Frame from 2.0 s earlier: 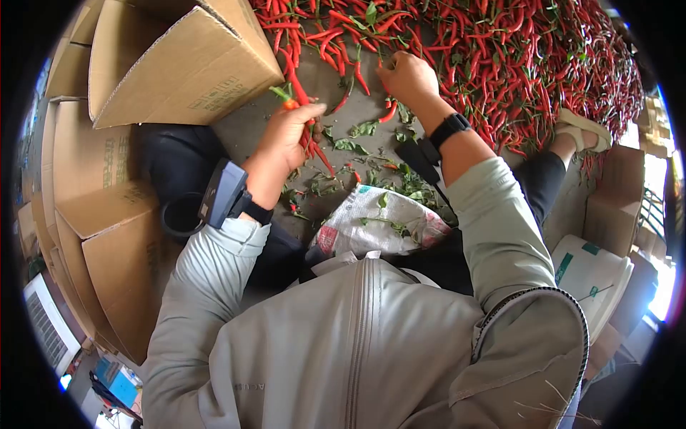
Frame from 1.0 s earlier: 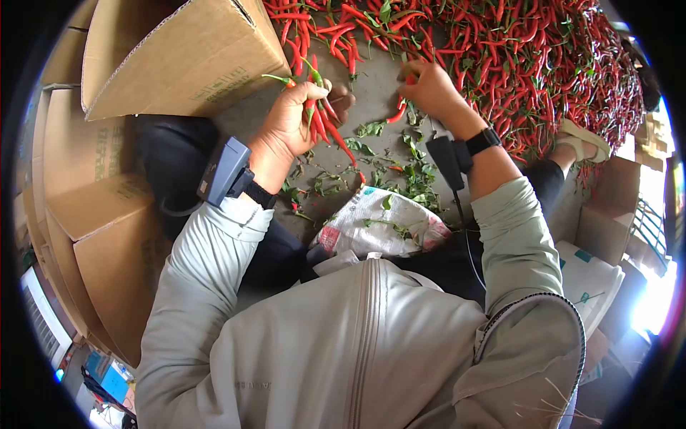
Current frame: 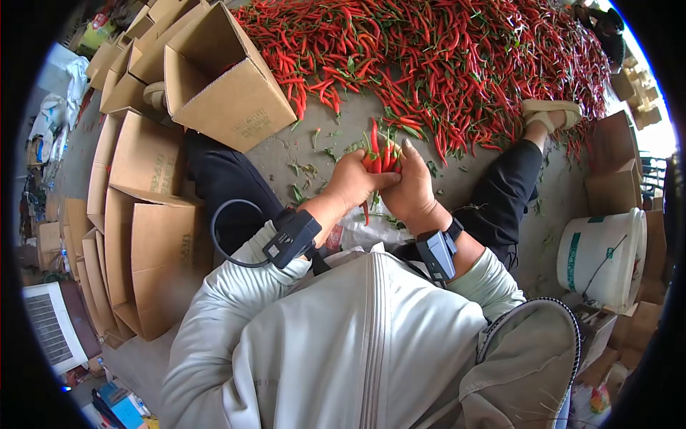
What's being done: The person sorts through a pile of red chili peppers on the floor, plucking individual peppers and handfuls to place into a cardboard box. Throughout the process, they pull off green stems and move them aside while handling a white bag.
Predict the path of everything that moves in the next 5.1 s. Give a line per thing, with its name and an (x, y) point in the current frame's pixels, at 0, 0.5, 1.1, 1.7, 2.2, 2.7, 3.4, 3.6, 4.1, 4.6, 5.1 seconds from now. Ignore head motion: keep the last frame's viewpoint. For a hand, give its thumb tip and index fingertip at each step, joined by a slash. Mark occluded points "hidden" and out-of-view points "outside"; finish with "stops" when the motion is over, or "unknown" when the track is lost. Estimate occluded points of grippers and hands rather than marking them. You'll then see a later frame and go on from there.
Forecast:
bunch of red chili peppers: (378, 161) (358, 148) (320, 142) (193, 51) hidden hidden hidden hidden hidden hidden hidden
green leafy stem: hidden hidden hidden hidden hidden hidden (377, 149) (377, 136) (362, 141) (334, 156) hidden
small handful of red chili peppers: hidden hidden hidden hidden hidden hidden (390, 165) (390, 165) (387, 163) (399, 155) (423, 141)
left hand: (394, 177)/(384, 163) (375, 161)/(375, 145) (311, 137)/(328, 124) (188, 23)/(189, 30) (379, 157)/(381, 148) (398, 132)/(408, 115) (371, 145)/(378, 144) (368, 139)/(376, 129) (351, 137)/(353, 132) (312, 157)/(315, 150) (354, 146)/(356, 136)
right hand: (403, 144)/(379, 140) (415, 134)/(371, 129) (421, 140)/(382, 135) (441, 157)/(411, 153) (465, 118)/(469, 112) (431, 148)/(423, 132) (428, 163)/(427, 147) (404, 174)/(403, 161) (397, 167)/(399, 160) (399, 165)/(400, 155) (413, 143)/(414, 149)

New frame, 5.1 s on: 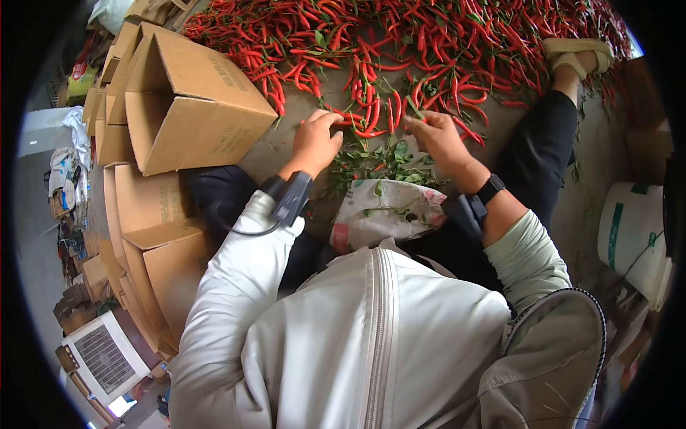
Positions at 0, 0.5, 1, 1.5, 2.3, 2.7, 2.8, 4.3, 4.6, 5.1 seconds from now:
small handful of red chili peppers: (418, 118) (368, 132) (382, 154) (401, 175) (434, 170) (615, 168) (666, 214) hidden hidden hidden
red chili pepper: (343, 122) (339, 127) (329, 147) (376, 188) hidden hidden hidden hidden hidden hidden
bunch of red chili peppers: hidden hidden hidden hidden hidden hidden hidden (412, 95) (419, 84) (393, 81)
small handful of red chili peppers: hidden hidden hidden hidden hidden hidden hidden (460, 84) (472, 99) (461, 116)
left hand: (340, 136)/(339, 124) (332, 135)/(332, 124) (334, 161)/(339, 158) (377, 189)/(378, 169) (398, 201)/(402, 192) (410, 197)/(414, 186) (424, 193)/(428, 182) (411, 102)/(410, 98) (419, 90)/(416, 83) (402, 83)/(404, 83)
right hand: (406, 122)/(409, 129) (376, 149)/(375, 142) (379, 163)/(372, 159) (389, 185)/(386, 174) (414, 179)/(406, 171) (622, 160)/(622, 159) unknown

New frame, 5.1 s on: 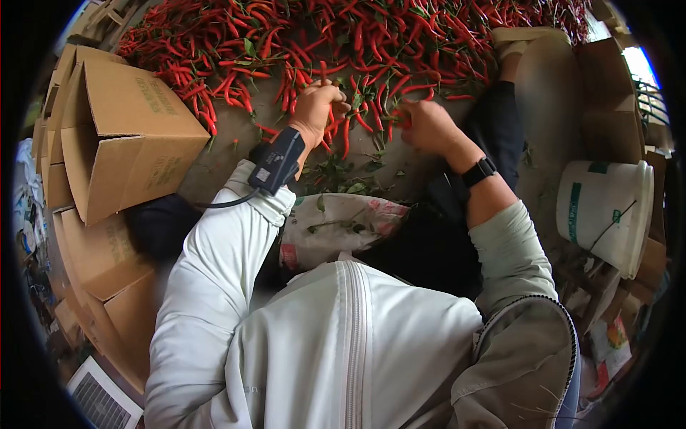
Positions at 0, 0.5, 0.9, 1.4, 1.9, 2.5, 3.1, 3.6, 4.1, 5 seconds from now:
bunch of red chili peppers: (327, 88) (357, 107) (349, 115) (338, 109) (276, 160) (338, 169) (376, 162) (364, 159) (248, 171) hidden
small handful of red chili peppers: (404, 118) (388, 109) (443, 85) (432, 106) (420, 107) (403, 161) (405, 169) hidden hidden hidden
left hand: (337, 90)/(340, 89) (351, 125)/(361, 118) (345, 130)/(355, 119) (344, 113)/(341, 111) (258, 131)/(266, 143) (370, 170)/(359, 165) (392, 187)/(370, 140) (370, 182)/(359, 144) (235, 172)/(249, 129) (67, 134)/(58, 117)
right hand: (406, 135)/(400, 123) (393, 124)/(387, 119) (439, 88)/(441, 78) (440, 108)/(437, 104) (427, 114)/(424, 106) (404, 145)/(385, 135) (441, 140)/(380, 128) (443, 159)/(373, 136) (447, 123)/(400, 103) (408, 122)/(390, 109)

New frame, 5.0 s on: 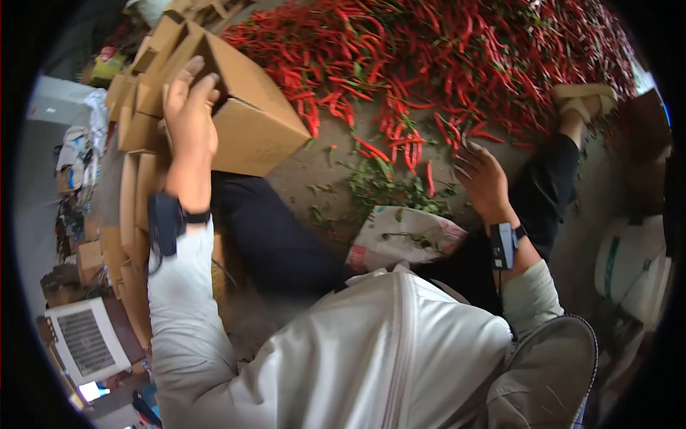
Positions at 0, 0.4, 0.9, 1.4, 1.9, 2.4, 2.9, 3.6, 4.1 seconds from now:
bunch of red chili peppers: hidden (384, 154) (376, 163) (373, 140) (391, 143) (372, 147) (372, 151) (332, 136) (379, 122)
small handful of red chili peppers: hidden hidden (428, 139) (424, 142) (440, 128) (446, 127) (408, 151) (395, 134) (422, 123)
left hand: (209, 76)/(198, 60) (381, 160)/(388, 153) (367, 163)/(370, 159) (377, 144)/(375, 148) (390, 152)/(387, 137) (373, 159)/(376, 157) (383, 158)/(374, 152) (348, 127)/(346, 124) (389, 131)/(373, 125)
right hand: (482, 155)/(469, 143) (436, 176)/(426, 170) (427, 150)/(431, 142) (427, 155)/(431, 148) (443, 135)/(446, 128) (446, 135)/(449, 122) (415, 162)/(411, 158) (397, 139)/(403, 131) (416, 131)/(424, 129)

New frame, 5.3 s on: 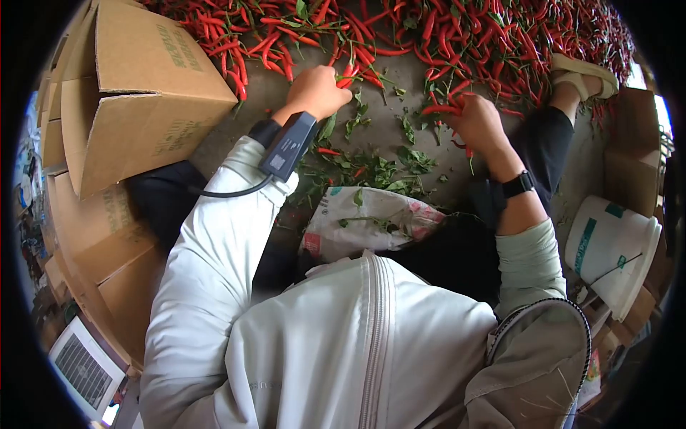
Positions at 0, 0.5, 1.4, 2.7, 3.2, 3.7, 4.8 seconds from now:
bunch of red chili peppers: (344, 79) (308, 144) (346, 224) (367, 258) (355, 296) (358, 302) (356, 283)
small handful of red chili peppers: (452, 116) (458, 125) (445, 219) hidden hidden hidden hidden
left hand: (341, 95)/(330, 88) (328, 154)/(326, 137) (374, 224)/(377, 206) (390, 276)/(389, 252) (378, 313)/(391, 284) (376, 326)/(393, 286) (362, 326)/(385, 265)
right hand: (445, 116)/(458, 110) (451, 137)/(458, 123) (429, 210)/(415, 201) (454, 261)/(510, 207) (376, 312)/(368, 309) (383, 296)/(380, 296) (406, 293)/(407, 289)

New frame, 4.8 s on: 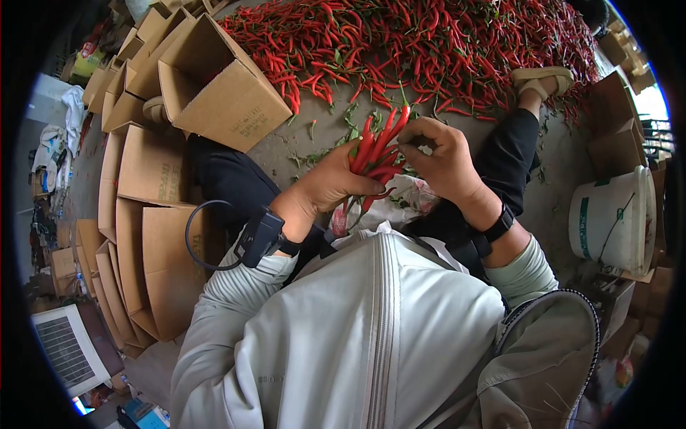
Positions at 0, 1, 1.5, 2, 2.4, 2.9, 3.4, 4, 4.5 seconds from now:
bunch of red chili peppers: (376, 153) (338, 135) (359, 146) (366, 144) (361, 158) (347, 144) (297, 120) (184, 62) hidden
short red chili piece with stem: hidden hidden hidden (386, 136) (421, 103) (432, 97) (440, 125) (446, 139) (478, 151)
left hand: (382, 192)/(392, 147) (346, 146)/(351, 123) (373, 183)/(376, 137) (381, 179)/(385, 131) (371, 185)/(380, 154) (356, 165)/(363, 141) (291, 125)/(310, 108) (184, 62)/(200, 45) (177, 73)/(169, 65)
right hand: (406, 154)/(404, 141) (399, 127)/(397, 119) (385, 150)/(380, 133) (411, 121)/(405, 120) (454, 95)/(449, 96) (471, 102)/(463, 105) (473, 131)/(468, 128) (477, 140)/(473, 141) (505, 153)/(497, 160)

